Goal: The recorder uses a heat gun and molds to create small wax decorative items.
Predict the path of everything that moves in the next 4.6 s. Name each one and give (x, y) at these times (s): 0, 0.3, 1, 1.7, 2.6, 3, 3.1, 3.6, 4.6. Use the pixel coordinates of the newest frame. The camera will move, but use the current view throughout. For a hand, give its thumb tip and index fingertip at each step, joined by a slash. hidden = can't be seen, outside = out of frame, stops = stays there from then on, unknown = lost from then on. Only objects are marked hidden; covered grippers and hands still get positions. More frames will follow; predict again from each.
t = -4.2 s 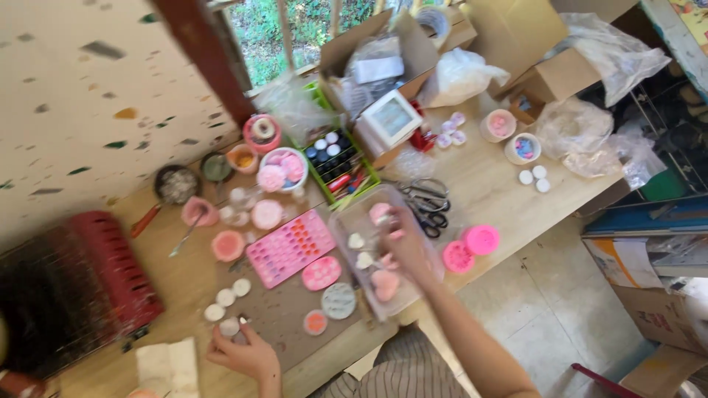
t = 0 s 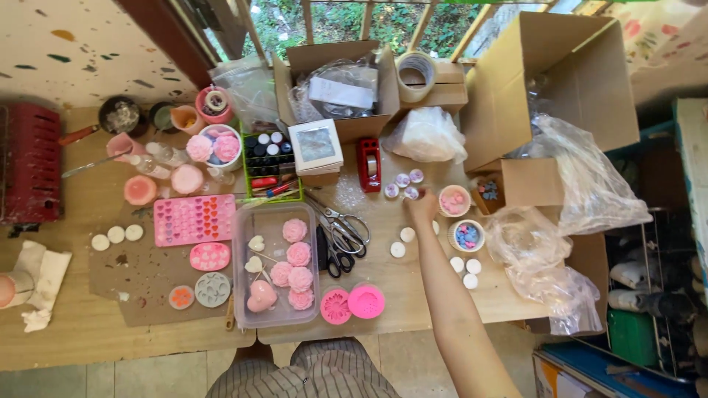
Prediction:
white tealight candle: (470, 281) (470, 281) (470, 281) (470, 281) (470, 281) (470, 281) (470, 281) (470, 281) (478, 268)
white tealight candle: (116, 234) (116, 234) (116, 234) (121, 217) (88, 272) (67, 308) (149, 261) hidden hidden
white tealight candle: (134, 232) (134, 232) (134, 232) (134, 232) (193, 240) (226, 244) (327, 231) (454, 264) (457, 268)
right hand: (405, 198)/(417, 189) (424, 203)/(430, 192) (493, 287)/(495, 286) (435, 385)/(441, 380) (152, 239)/(149, 222) (212, 251)/(224, 225) (310, 241)/(323, 220) (451, 270)/(464, 258) (479, 271)/(490, 245)

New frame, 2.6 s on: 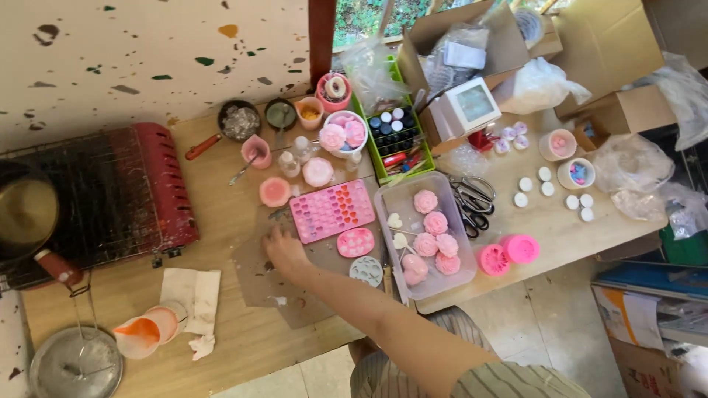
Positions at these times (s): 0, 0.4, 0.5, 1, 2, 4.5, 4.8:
white tealight candle: (586, 214) (586, 214) (586, 214) (586, 214) (580, 211) (568, 210) (568, 210)
white tealight candle: (268, 291) (281, 326) (352, 258) hidden hidden hidden hidden
white tealight candle: (361, 234) (407, 228) (494, 195) (564, 212) (564, 216) hidden hidden
right hand: (277, 254)/(272, 237) (399, 237)/(403, 209) (483, 207)/(492, 184) (567, 217)/(575, 203) (584, 213)/(587, 188) unknown

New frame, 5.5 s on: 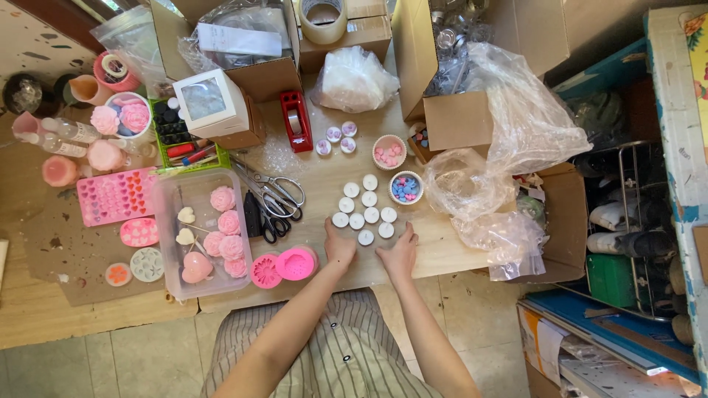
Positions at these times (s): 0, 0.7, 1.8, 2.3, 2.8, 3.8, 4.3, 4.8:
smooth hot pink round mold: (297, 263) (297, 263) (297, 263) (297, 263) (297, 263) (371, 238) (362, 233) (335, 230)
hot pink flower mold: (267, 271) (267, 271) (267, 271) (267, 271) (267, 271) (267, 271) (267, 271) (285, 241)
beige flower mold: hidden hidden hidden hidden hidden (319, 240) (330, 242) (102, 275)
left hand: (348, 237)/(326, 214) (348, 207)/(326, 189) (320, 211)/(322, 192) outside/(10, 325) outside (321, 247)/(321, 218) (322, 255)/(322, 219) (96, 269)/(111, 263)
right hand: (376, 245)/(403, 220) (369, 225)/(380, 207) (322, 250)/(317, 218) (251, 250)/(259, 242) (354, 259)/(361, 262) (377, 246)/(372, 243) (364, 239)/(357, 234) (311, 225)/(324, 226)

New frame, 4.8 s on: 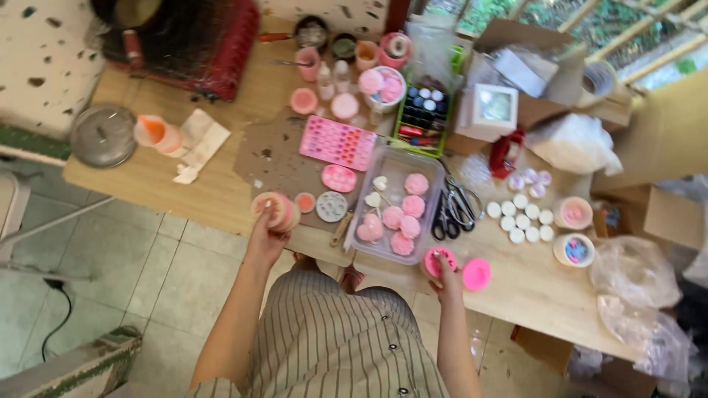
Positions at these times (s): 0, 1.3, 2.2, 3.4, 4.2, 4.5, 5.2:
hot pink flower mold: (440, 262) (284, 132) (288, 128) (288, 172) stops
beige flower mold: hidden (277, 135) (273, 130) (270, 116) (275, 118) (278, 122) (298, 157)
beige flower mold: (272, 210) (243, 125) (242, 124) (243, 130) (255, 122) (256, 125) (230, 160)
left hand: (273, 204)/(281, 204) (249, 143)/(238, 105) (250, 142)/(238, 109) (253, 146)/(237, 114) (260, 138)/(252, 106) (262, 140)/(254, 109) (239, 170)/(224, 143)
right hand: (445, 254)/(446, 260) (291, 132)/(296, 136) (283, 125)/(295, 127) (262, 136)/(275, 96) (263, 128)/(286, 102) (267, 133)/(287, 107) (285, 165)/(310, 145)

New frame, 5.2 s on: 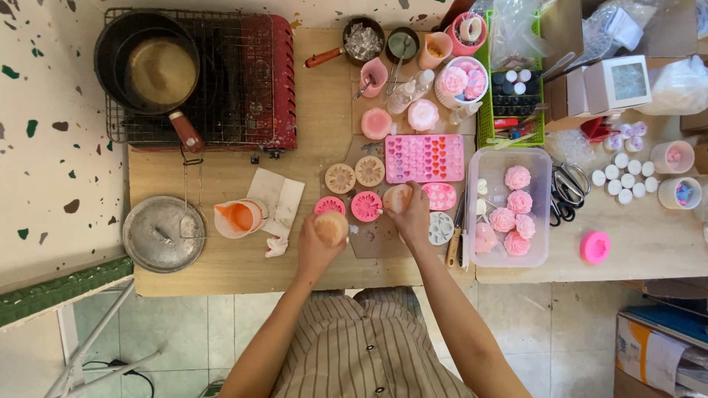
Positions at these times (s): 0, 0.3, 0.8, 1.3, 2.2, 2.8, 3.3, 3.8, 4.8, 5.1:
beige flower mold: (398, 199) (415, 224) (369, 244) (382, 239) (387, 238) (387, 238) (385, 234) (405, 234) (398, 230) (398, 230)
beige flower mold: (330, 228) (316, 226) (318, 226) (349, 254) (344, 264) (331, 263) (355, 252) (374, 248) (343, 244) (341, 247)
small mold with orange flower: (410, 233) (410, 233) (410, 233) (410, 233) (445, 201) (455, 164) (445, 162) stops
left hand: (343, 235)/(316, 212) (338, 235)/(311, 221) (337, 237)/(309, 221) (352, 272)/(342, 242) (350, 281)/(341, 249) (338, 280)/(326, 249) (356, 268)/(350, 238) (368, 263)/(371, 233) (346, 262)/(339, 233) (349, 264)/(338, 233)
right hand: (385, 210)/(409, 183) (392, 224)/(424, 208) (362, 259)/(383, 231) (375, 250)/(398, 228) (435, 204)/(456, 189) (444, 172)/(459, 155) (374, 246)/(401, 220) (396, 249)/(417, 221) (376, 258)/(384, 228) (386, 259)/(389, 238)

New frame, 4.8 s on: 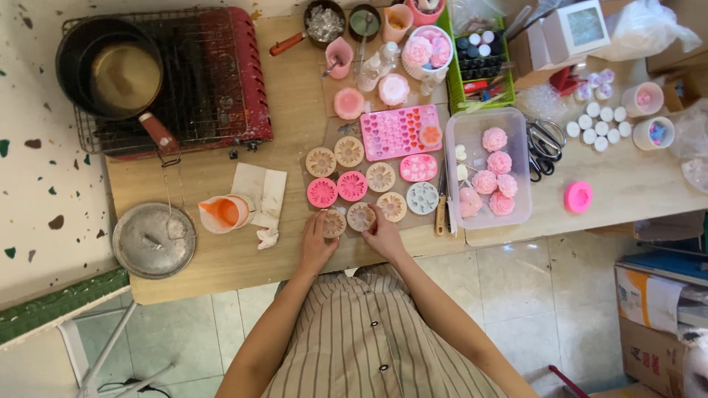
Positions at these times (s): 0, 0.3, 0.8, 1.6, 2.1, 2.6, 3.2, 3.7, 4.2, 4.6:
smooth hot pink round mold: (577, 197) (577, 197) (577, 197) (554, 182) (336, 222) (228, 244) stops
pouring cup with orange wax: (221, 212) (221, 212) (221, 212) (221, 212) (221, 212) (216, 217) (195, 258) (207, 200) (198, 199) (198, 199)
folded white paper towel: (260, 192) (260, 192) (260, 192) (260, 192) (260, 192) (236, 193) (198, 200) (163, 196) stops
crumpled tissue: (267, 238) (267, 238) (267, 238) (267, 238) (267, 238) (267, 238) (267, 238) (264, 231) (287, 227) (236, 244)
left hand: (336, 239)/(325, 211) (339, 241)/(324, 211) (325, 281)/(318, 272) (323, 289)/(317, 288) (231, 253)/(199, 252) (235, 224)/(193, 210) (224, 244)/(179, 249) (230, 207)/(189, 193) (227, 247)/(200, 239) (222, 261)/(214, 255)
right hand: (365, 232)/(371, 202) (375, 232)/(376, 212) (526, 244)/(523, 245) (549, 178)/(556, 185) (376, 196)/(377, 184) (268, 202)/(265, 180) (238, 184)/(244, 183) (254, 228)/(252, 217) (277, 237)/(275, 231) (239, 240)/(234, 218)

